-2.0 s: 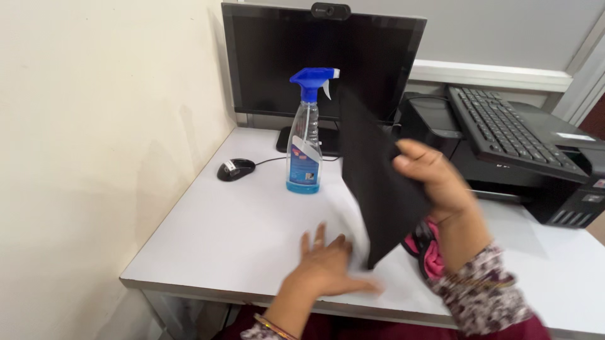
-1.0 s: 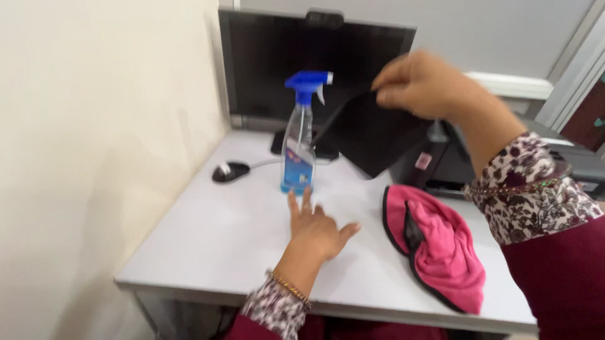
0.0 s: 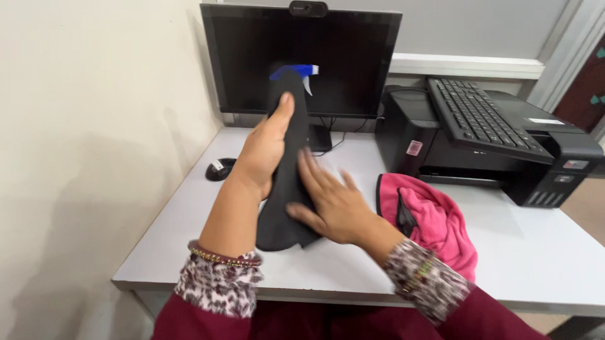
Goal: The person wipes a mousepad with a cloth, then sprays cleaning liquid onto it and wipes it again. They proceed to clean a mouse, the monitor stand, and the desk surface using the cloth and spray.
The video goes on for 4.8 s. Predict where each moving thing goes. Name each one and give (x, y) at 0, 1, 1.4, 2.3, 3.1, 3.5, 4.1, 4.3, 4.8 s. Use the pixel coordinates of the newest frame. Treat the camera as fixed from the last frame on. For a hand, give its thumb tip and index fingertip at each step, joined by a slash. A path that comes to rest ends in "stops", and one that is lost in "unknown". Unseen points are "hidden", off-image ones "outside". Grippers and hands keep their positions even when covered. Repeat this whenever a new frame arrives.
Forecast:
black mousepad: (287, 170) (357, 157) (467, 186) (478, 129) (456, 134) stops
pink and grey cloth: (427, 219) (427, 219) (427, 219) (427, 219) (428, 209) (368, 205) (362, 194) (359, 160) (349, 159)
black wired mouse: (220, 169) (220, 169) (220, 169) (220, 169) (220, 169) (220, 169) (220, 169) (220, 169) (249, 168)
left hand: (281, 97)/(309, 108) (308, 93)/(345, 89) (407, 154)/(384, 142) (423, 117)/(423, 100) (341, 180)/(342, 159) (272, 196)/(268, 177) (274, 188)/(261, 152) (252, 187)/(245, 156) (248, 184)/(243, 168)
right hand: (290, 210)/(300, 167) (366, 230)/(403, 156) (550, 152)/(553, 130) (545, 126)/(561, 105) (392, 233)/(411, 203) (365, 225)/(375, 196) (372, 221)/(377, 201) (379, 193)/(384, 177) (355, 185)/(364, 172)

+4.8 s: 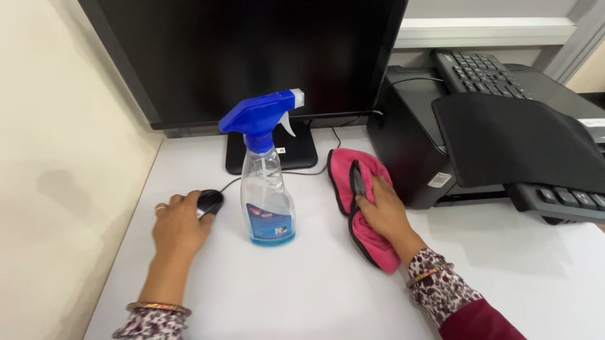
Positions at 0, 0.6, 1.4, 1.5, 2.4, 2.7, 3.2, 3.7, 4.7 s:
pink and grey cloth: (364, 206) (350, 175) (336, 178) (339, 183) (381, 225) (384, 221) (324, 195) (354, 215) (344, 130)
spray bottle with blue nozzle: (265, 184) (265, 184) (265, 184) (265, 184) (233, 164) (225, 157) stops
black wired mouse: (205, 204) (218, 172) (310, 183) (310, 189) (306, 202) (306, 202) (305, 202) (303, 202) (299, 177)
left hand: (209, 220)/(197, 195) (228, 184)/(199, 164) (282, 172)/(294, 171) (282, 180)/(290, 170) (267, 204)/(210, 186) (285, 209)/(231, 186) (315, 221)/(275, 190) (321, 222)/(277, 177) (292, 189)/(288, 174)
right hand: (357, 199)/(367, 177) (341, 187)/(352, 164) (335, 195)/(342, 165) (340, 198)/(347, 171) (359, 226)/(361, 198) (365, 221)/(370, 195) (316, 191)/(311, 157) (351, 237)/(351, 203) (324, 134)/(331, 122)

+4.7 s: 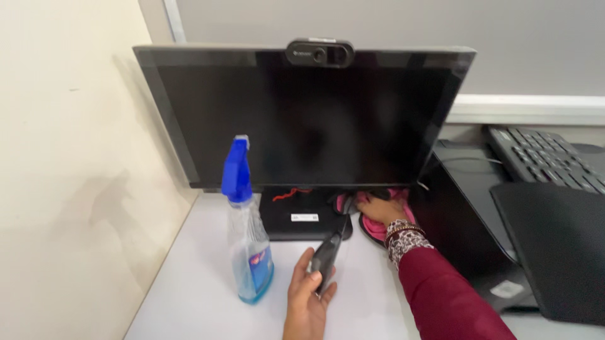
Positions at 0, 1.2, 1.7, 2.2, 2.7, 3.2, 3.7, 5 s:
pink and grey cloth: (380, 213) outside outside outside (287, 294) (215, 316) outside outside
spray bottle with blue nozzle: (247, 231) (247, 231) (247, 231) (247, 231) (227, 219) (163, 246) outside outside
black wired mouse: (324, 261) (348, 284) (412, 286) (433, 303) stops
left hand: (315, 276)/(312, 253) (352, 297)/(320, 262) (423, 299)/(391, 255) (377, 291)/(334, 245) (237, 274)/(216, 263) (180, 301)/(157, 287) outside outside
right hand: (357, 204)/(365, 189) outside/(374, 311) outside outside/(349, 309) (266, 313)/(281, 264) outside/(188, 307) outside outside

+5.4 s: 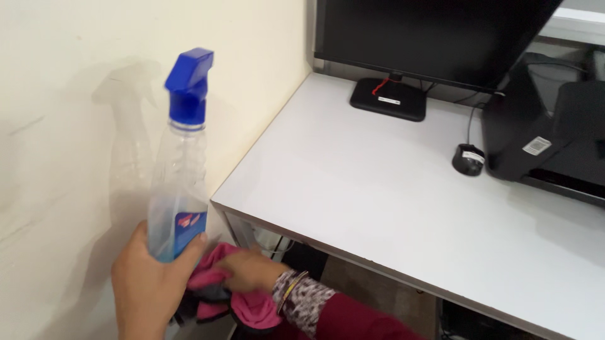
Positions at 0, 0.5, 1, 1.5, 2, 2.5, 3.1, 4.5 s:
pink and grey cloth: (232, 288) (243, 232) (243, 203) (290, 225) (585, 268) stops
spray bottle with blue nozzle: (181, 170) (169, 184) (177, 169) (171, 181) (318, 188) (491, 304) (465, 330) (510, 258)
left hand: (199, 236)/(173, 230) (196, 239)/(173, 235) (203, 227)/(182, 218) (212, 232)/(196, 228) (337, 253)/(298, 229) (396, 273)/(368, 227) (420, 314)/(373, 241) (294, 218)/(287, 209)
right hand: (228, 287)/(215, 274) (236, 215)/(228, 214) (244, 192)/(223, 168) (305, 189)/(288, 179) (488, 193)/(511, 144) (467, 259)/(450, 205) (450, 281)/(436, 227) (478, 177)/(476, 179)

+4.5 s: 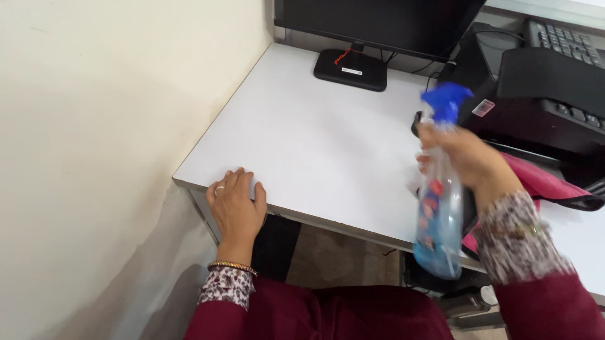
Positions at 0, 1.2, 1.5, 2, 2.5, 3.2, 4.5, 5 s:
pink and grey cloth: (529, 184) (529, 184) (529, 184) (529, 184) (529, 184) (529, 184) (303, 165) (369, 146)
spray bottle with blue nozzle: (441, 184) (589, 319) outside outside outside outside outside hidden
left hand: (257, 185)/(250, 176) (258, 190)/(250, 180) (245, 197)/(239, 192) (240, 202)/(237, 195) (241, 200)/(238, 194) (225, 172)/(210, 154) (232, 148)/(223, 134) (235, 146)/(226, 132)
right hand: (423, 132)/(422, 136) (537, 288)/(521, 256) outside outside (595, 214)/outside (472, 213)/(528, 171) (281, 194)/(295, 159) (355, 163)/(367, 137)

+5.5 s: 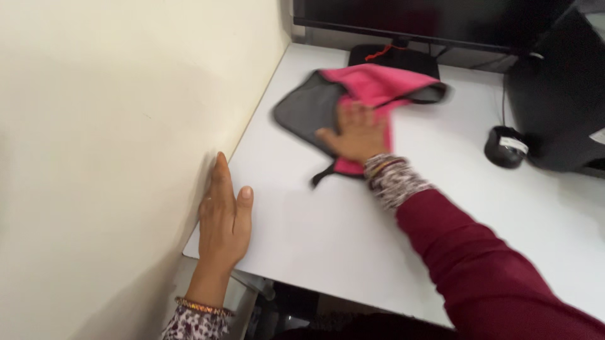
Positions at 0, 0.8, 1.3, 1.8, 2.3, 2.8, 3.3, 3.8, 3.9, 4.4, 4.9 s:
pink and grey cloth: (352, 111) (309, 154) (430, 126) (318, 137) (312, 143) (311, 141) (310, 145) (313, 141) (320, 141) (354, 124) (328, 83)
left hand: (246, 188)/(219, 158) (238, 201)/(214, 169) (234, 207)/(212, 176) (235, 201)/(213, 170) (260, 206)/(230, 174) (271, 209)/(233, 175) (269, 214)/(231, 177) (335, 164)/(329, 134) (353, 147)/(343, 122) (380, 137)/(352, 100) (326, 81)/(330, 58)
right hand: (318, 133)/(343, 102) (312, 186)/(314, 143) (407, 140)/(435, 118) (304, 169)/(320, 130) (298, 176)/(311, 134) (300, 173)/(312, 134) (301, 177)/(313, 135) (319, 184)/(315, 141) (333, 184)/(326, 144) (403, 145)/(391, 118) (395, 96)/(404, 77)

